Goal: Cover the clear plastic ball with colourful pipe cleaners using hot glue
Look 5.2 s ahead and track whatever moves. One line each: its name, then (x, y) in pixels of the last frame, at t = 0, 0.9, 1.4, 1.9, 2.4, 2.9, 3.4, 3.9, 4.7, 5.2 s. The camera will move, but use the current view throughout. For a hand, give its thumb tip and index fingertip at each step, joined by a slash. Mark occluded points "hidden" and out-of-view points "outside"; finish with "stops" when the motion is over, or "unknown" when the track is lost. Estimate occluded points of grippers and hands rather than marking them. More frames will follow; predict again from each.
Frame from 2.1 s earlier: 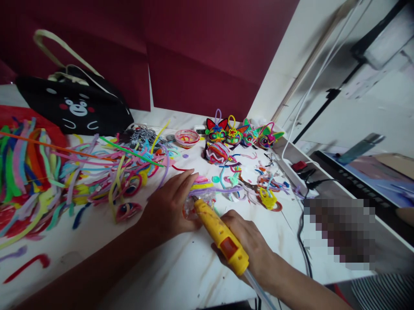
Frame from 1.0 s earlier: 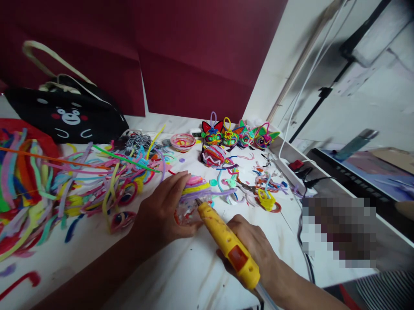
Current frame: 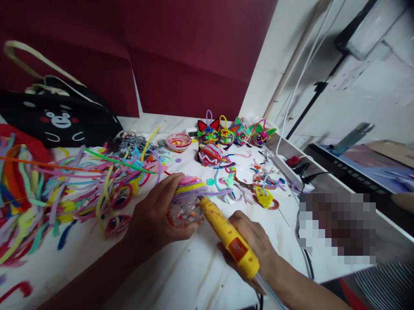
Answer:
yellow hot glue gun: (230, 238) (220, 253) (232, 247) (236, 240) (230, 252) (221, 257) (232, 250) (238, 241) (206, 245) (207, 249)
clear plastic ball with pipe cleaner stripes: (187, 202) (189, 204) (187, 201) (186, 201) (187, 202) (191, 205) (188, 203) (185, 202) (178, 192) (184, 197)
purple pipe cleaner: (202, 195) (206, 205) (204, 197) (201, 196) (203, 200) (207, 206) (202, 197) (200, 195) (194, 180) (197, 187)
left hand: (191, 215)/(184, 178) (190, 217)/(186, 180) (190, 214)/(184, 176) (189, 210)/(181, 173) (192, 215)/(184, 178) (189, 220)/(187, 181) (191, 215)/(184, 178) (190, 213)/(182, 176) (185, 201)/(169, 168) (187, 207)/(178, 174)
right hand: (223, 238)/(227, 244) (215, 260)/(218, 256) (225, 247)/(227, 251) (228, 241)/(231, 245) (223, 255)/(225, 257) (216, 265)/(218, 262) (225, 249)/(228, 256) (229, 242)/(232, 247) (207, 261)/(209, 243) (207, 200)/(208, 187)

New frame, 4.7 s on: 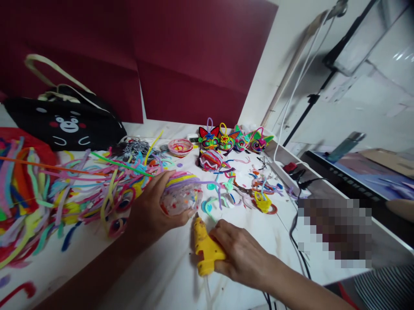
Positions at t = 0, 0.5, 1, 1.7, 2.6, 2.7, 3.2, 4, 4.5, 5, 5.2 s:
clear plastic ball with pipe cleaner stripes: (181, 195) (187, 200) (188, 202) (189, 206) (191, 208) (190, 208) (190, 208) (192, 211) (198, 205) stops
purple pipe cleaner: (196, 183) (199, 190) (201, 194) (205, 195) (210, 194) (210, 195) (212, 193) (212, 192) stops
left hand: (188, 204)/(173, 171) (189, 210)/(182, 177) (192, 213)/(184, 180) (190, 218)/(185, 180) (190, 223)/(186, 182) (190, 223)/(185, 181) (191, 226)/(183, 180) (188, 226)/(182, 181) (190, 217)/(183, 176) (187, 217)/(190, 183) (204, 237)/(191, 183)
right hand: (207, 265)/(210, 247) (210, 202)/(210, 190) (212, 193)/(211, 197) (209, 194)/(215, 196) (215, 199)/(220, 197) (216, 198)/(220, 198) (218, 201)/(220, 199) (218, 196)/(210, 196) (221, 189)/(210, 197) (215, 189)/(204, 197) (215, 189)/(206, 197)

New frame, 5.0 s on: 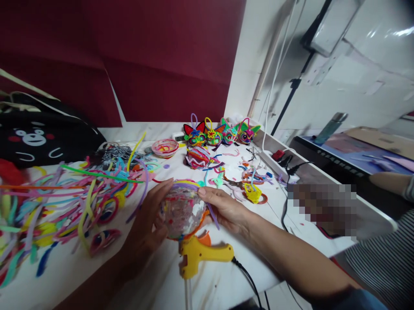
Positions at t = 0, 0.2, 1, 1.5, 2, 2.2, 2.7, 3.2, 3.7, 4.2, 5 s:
yellow hot glue gun: (199, 253) (199, 253) (199, 253) (199, 253) (199, 253) (199, 253) (199, 253) (193, 250) (197, 251) (206, 250) (232, 247)
clear plastic ball with pipe cleaner stripes: (181, 210) (182, 210) (178, 214) (172, 210) (176, 210) (177, 211) (176, 212) (154, 197) (152, 198) (162, 206) (172, 208)
purple pipe cleaner: (196, 189) (197, 189) (194, 193) (195, 194) (193, 200) (192, 201) (191, 203) (178, 179) (178, 188) (189, 208) (172, 231)
left hand: (167, 223)/(171, 187) (190, 240)/(172, 186) (182, 233)/(168, 188) (180, 227)/(157, 182) (180, 229)/(167, 182) (181, 231)/(172, 186) (179, 228)/(169, 189) (172, 209)/(139, 171) (170, 212)/(135, 173) (170, 222)/(146, 187) (177, 229)/(153, 196)
right hand: (196, 189)/(189, 198) (197, 189)/(191, 198) (196, 194)/(194, 201) (195, 201)/(193, 194) (186, 210)/(194, 195) (187, 213)/(192, 194) (187, 215)/(198, 193) (204, 264)/(202, 244) (217, 263)/(204, 248) unknown

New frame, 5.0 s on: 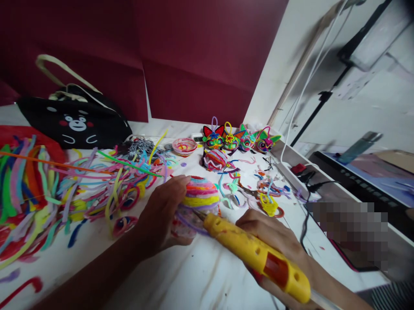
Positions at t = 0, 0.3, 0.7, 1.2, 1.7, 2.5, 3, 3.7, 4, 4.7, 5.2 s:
yellow hot glue gun: (256, 255) (248, 257) (239, 257) (243, 259) (255, 258) (232, 264) (247, 265) (257, 264) (251, 266) (231, 267) (235, 266)
purple pipe cleaner: (195, 227) (196, 229) (193, 228) (194, 228) (200, 229) (195, 236) (199, 230) (203, 231) (201, 233) (198, 244) (200, 242)
left hand: (196, 226)/(184, 190) (199, 227)/(187, 190) (198, 228)/(189, 190) (196, 225)/(188, 186) (192, 222)/(187, 183) (200, 231)/(194, 187) (195, 226)/(190, 182) (190, 225)/(190, 182) (194, 227)/(192, 185) stops
right hand: (243, 261)/(235, 250) (242, 259)/(235, 254) (233, 260)/(234, 256) (247, 258)/(238, 257) (253, 266)/(246, 259) (238, 272)/(229, 260) (252, 264)/(241, 262) (257, 265)/(251, 264) (252, 267)/(245, 263) (239, 273)/(232, 265) (241, 268)/(233, 264)

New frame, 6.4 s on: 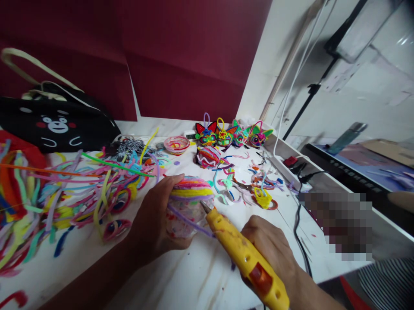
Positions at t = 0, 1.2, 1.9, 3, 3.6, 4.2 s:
yellow hot glue gun: (248, 257) (228, 237) (221, 245) stops
clear plastic ball with pipe cleaner stripes: (190, 207) (182, 198) (187, 202) (189, 207) stops
purple pipe cleaner: (197, 227) (203, 211) (199, 208) (202, 196) (204, 194) (205, 194)
left hand: (184, 226)/(179, 179) (185, 215)/(166, 169) (185, 214)/(182, 178) (189, 220)/(194, 199) (188, 224)/(185, 190) (191, 224)/(183, 189)
right hand: (245, 253)/(241, 257) (232, 245)/(228, 241) (209, 219)/(205, 215) (211, 196)/(219, 204) (213, 200)/(220, 202) (214, 203)/(219, 201)

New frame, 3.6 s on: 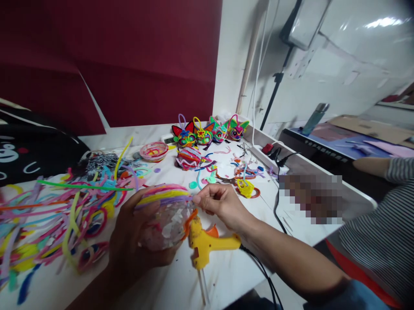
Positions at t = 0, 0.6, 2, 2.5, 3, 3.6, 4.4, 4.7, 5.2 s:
clear plastic ball with pipe cleaner stripes: (165, 218) (167, 218) (174, 219) (177, 218) (174, 219) (176, 218) (177, 221) (174, 222) (173, 223)
purple pipe cleaner: (180, 200) (182, 199) (182, 206) (181, 216) (181, 216) (184, 217) (184, 218) (181, 214) (182, 211)
left hand: (171, 232)/(156, 201) (174, 232)/(156, 200) (181, 242)/(159, 193) (178, 241)/(168, 210) (176, 239)/(171, 217) (176, 238)/(171, 221) (180, 243)/(174, 219) (180, 243)/(169, 215) (180, 243)/(172, 217)
right hand: (187, 205)/(198, 204) (188, 207)/(197, 203) (197, 212)/(189, 192) (185, 222)/(188, 189) (185, 218)/(186, 190) (190, 223)/(185, 189) (186, 219)/(183, 192) (186, 212)/(184, 192) (185, 208)/(184, 192)

